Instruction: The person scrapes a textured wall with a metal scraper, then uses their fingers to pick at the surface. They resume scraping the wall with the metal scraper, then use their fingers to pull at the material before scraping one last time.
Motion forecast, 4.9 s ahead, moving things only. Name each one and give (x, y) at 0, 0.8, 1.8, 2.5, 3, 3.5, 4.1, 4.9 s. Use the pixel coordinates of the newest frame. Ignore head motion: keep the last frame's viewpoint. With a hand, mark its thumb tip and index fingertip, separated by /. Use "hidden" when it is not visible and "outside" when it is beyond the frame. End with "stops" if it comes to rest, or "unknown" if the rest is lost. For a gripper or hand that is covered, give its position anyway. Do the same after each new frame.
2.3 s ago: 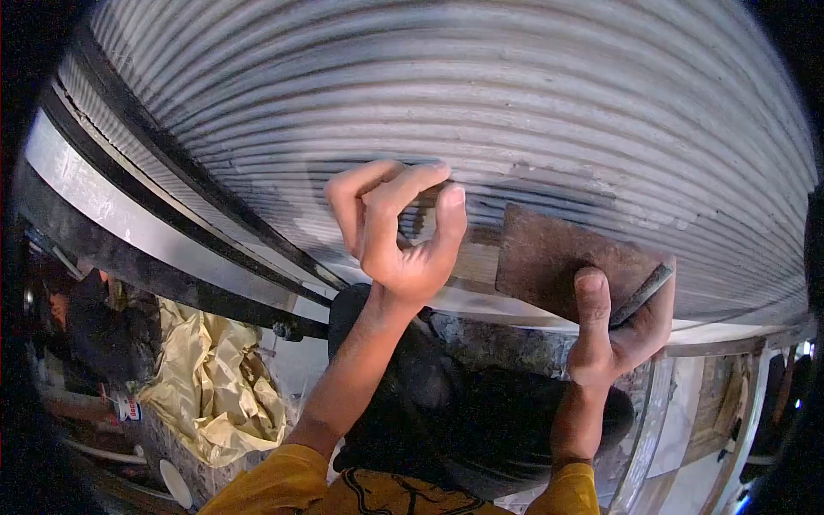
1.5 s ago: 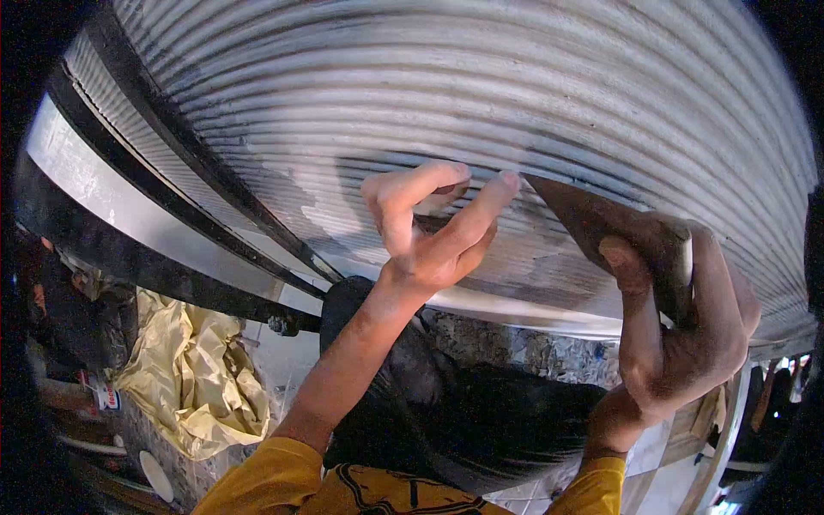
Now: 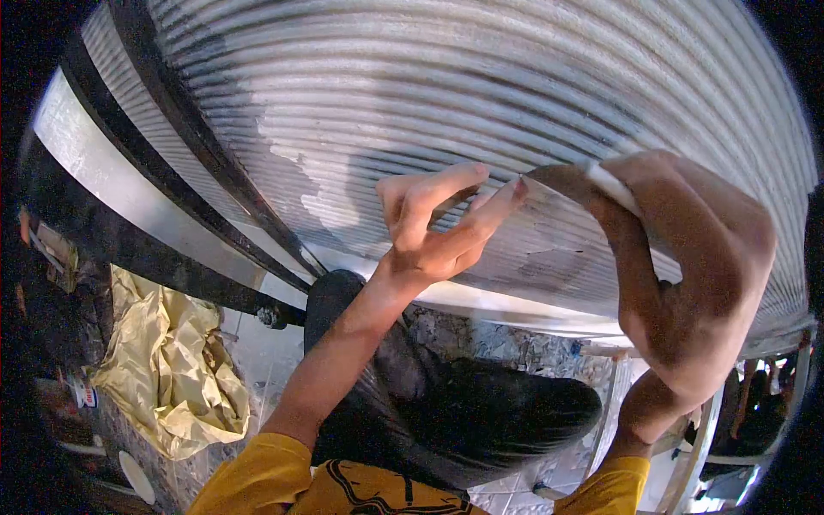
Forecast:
rusty metal scraper: (582, 188) (662, 245) (602, 289) (616, 302) (609, 302) (622, 296) (658, 254) (642, 249)
left hand: (485, 195)/(522, 194) (509, 214)/(534, 190) (558, 196)/(541, 197) (571, 210)/(572, 171) (563, 248)/(584, 202) (567, 265)/(569, 216) (574, 276)/(596, 225) (563, 272)/(586, 228)
right hand: (618, 209)/(623, 192) (662, 265)/(688, 207) (619, 290)/(636, 281) (642, 306)/(645, 279) (640, 306)/(647, 283) (642, 291)/(652, 284) (664, 252)/(692, 226) (664, 239)/(678, 230)

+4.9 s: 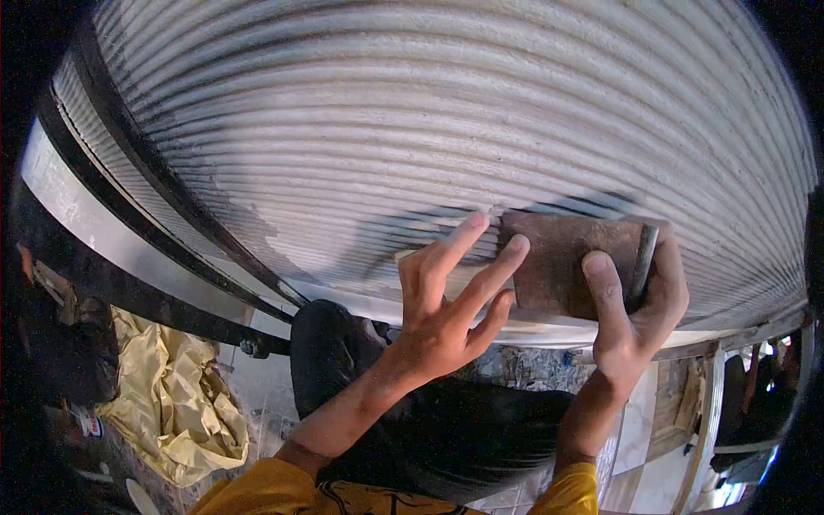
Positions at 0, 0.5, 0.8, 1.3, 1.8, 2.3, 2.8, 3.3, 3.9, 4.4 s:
rusty metal scraper: (574, 264) (582, 274) (608, 288) (639, 340) (633, 352) (620, 323) (616, 284) (641, 284) (622, 272) (627, 282)
left hand: (503, 293)/(515, 248) (493, 293)/(522, 244) (503, 301)/(535, 255) (509, 223)/(487, 192) (508, 211)/(470, 192) (492, 217)/(478, 203) (520, 264)/(554, 243) (518, 266)/(560, 237) (518, 270)/(533, 232) (505, 288)/(493, 264)
right hand: (599, 251)/(617, 238) (593, 272)/(630, 224) (632, 279)/(651, 267) (662, 333)/(674, 315) (661, 341)/(669, 320) (644, 314)/(654, 297) (638, 288)/(643, 281) (659, 278)/(671, 253) (640, 263)/(648, 236) (644, 264)/(657, 245)

